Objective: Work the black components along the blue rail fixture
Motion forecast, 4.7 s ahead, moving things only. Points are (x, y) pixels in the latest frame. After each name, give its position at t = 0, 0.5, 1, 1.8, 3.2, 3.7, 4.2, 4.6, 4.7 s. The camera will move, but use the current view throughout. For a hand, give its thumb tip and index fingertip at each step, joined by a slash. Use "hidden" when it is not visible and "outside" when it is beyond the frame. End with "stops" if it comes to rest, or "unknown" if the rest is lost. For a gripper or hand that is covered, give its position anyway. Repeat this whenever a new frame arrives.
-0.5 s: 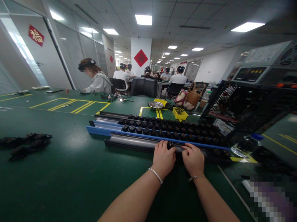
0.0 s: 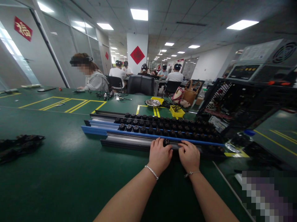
black plastic component: (166, 142) (164, 142) (161, 142) (157, 140) (151, 139) (150, 139) (149, 139) (146, 138) (146, 138)
left hand: (172, 150)/(172, 147) (170, 148)/(170, 146) (167, 147)/(167, 146) (162, 146)/(162, 144) (155, 144)/(156, 144) (154, 143)/(155, 144) (154, 143)/(155, 144) (151, 142)/(152, 144) (151, 142)/(152, 144)

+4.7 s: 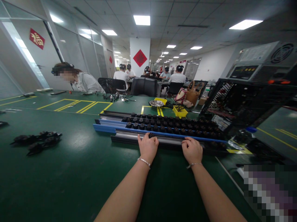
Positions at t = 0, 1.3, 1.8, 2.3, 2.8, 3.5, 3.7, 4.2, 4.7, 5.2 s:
black plastic component: (151, 135) (148, 135) (146, 134) (142, 133) (139, 133) (133, 133) (131, 133) (131, 134) (128, 133) (125, 133)
left hand: (156, 138)/(157, 140) (153, 137)/(153, 139) (150, 137)/(150, 139) (146, 136)/(146, 138) (143, 135)/(144, 137) (137, 135)/(138, 136) (135, 135)/(136, 135) (137, 137)/(136, 134) (134, 135)/(132, 132) (131, 135)/(130, 131)

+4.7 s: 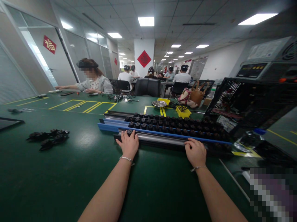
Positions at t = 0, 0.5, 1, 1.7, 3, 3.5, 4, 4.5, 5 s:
black plastic component: (130, 133) (127, 132) (120, 131) (114, 130) hidden (36, 149) stops
black plastic component: (219, 147) (219, 147) (219, 147) (219, 147) (219, 147) (219, 147) (213, 145) (209, 145) (207, 145)
left hand: (136, 135)/(134, 131) (133, 134)/(132, 131) (126, 133)/(125, 129) (119, 131)/(119, 129) unknown
right hand: (188, 144)/(184, 145) (187, 144)/(184, 140) (187, 144)/(184, 140) (187, 144)/(184, 140) (188, 144)/(184, 140) (196, 143)/(198, 136) (204, 145)/(214, 139) (207, 146)/(207, 140) (205, 145)/(206, 140)

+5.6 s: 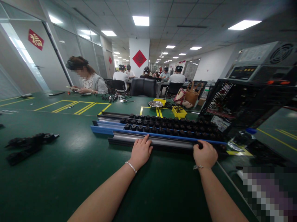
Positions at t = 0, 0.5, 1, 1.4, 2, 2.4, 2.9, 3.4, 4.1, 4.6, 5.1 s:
black plastic component: (200, 146) (198, 145) (196, 146) (194, 145) (192, 145) (189, 145) (186, 145) (183, 144) (181, 144) (170, 142) (162, 141)
right hand: (198, 145)/(198, 141) (196, 145)/(195, 141) (194, 145)/(193, 141) (192, 145)/(191, 140) (189, 144)/(188, 140) (186, 143)/(186, 140) (182, 143)/(183, 140) (180, 143)/(181, 139) (179, 143)/(178, 139) (173, 146)/(170, 140) (168, 150)/(163, 147)

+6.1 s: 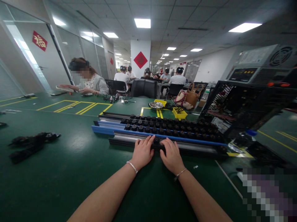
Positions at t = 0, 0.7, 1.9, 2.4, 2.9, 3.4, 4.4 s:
black plastic component: (156, 142) (153, 141) (147, 139) (145, 139) (141, 138) (138, 138) (132, 137)
left hand: (153, 150)/(155, 136) (154, 153)/(159, 140) (151, 151)/(151, 138) (151, 151)/(149, 137) (151, 149)/(145, 137) (148, 146)/(141, 136) (140, 143)/(135, 135)

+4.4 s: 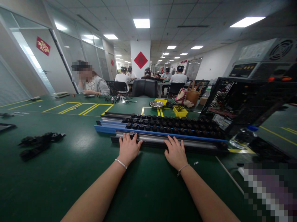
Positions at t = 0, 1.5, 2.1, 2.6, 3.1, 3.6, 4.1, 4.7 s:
black plastic component: (132, 134) (117, 133) (105, 131) (38, 143) (31, 146) (32, 142) stops
black plastic component: (224, 146) (224, 146) (224, 146) (224, 146) (224, 146) (224, 146) (220, 146) (216, 146)
left hand: (141, 141)/(136, 133) (122, 135)/(121, 132) (111, 131)/(110, 130) (58, 139)/(48, 139) (55, 139)/(34, 138) (136, 137)/(136, 128) (159, 148)/(160, 138) (159, 148)/(158, 142)
right hand: (168, 149)/(164, 142) (168, 149)/(164, 142) (168, 149)/(164, 142) (167, 149)/(164, 142) (167, 149)/(165, 141) (179, 141)/(179, 135) unknown

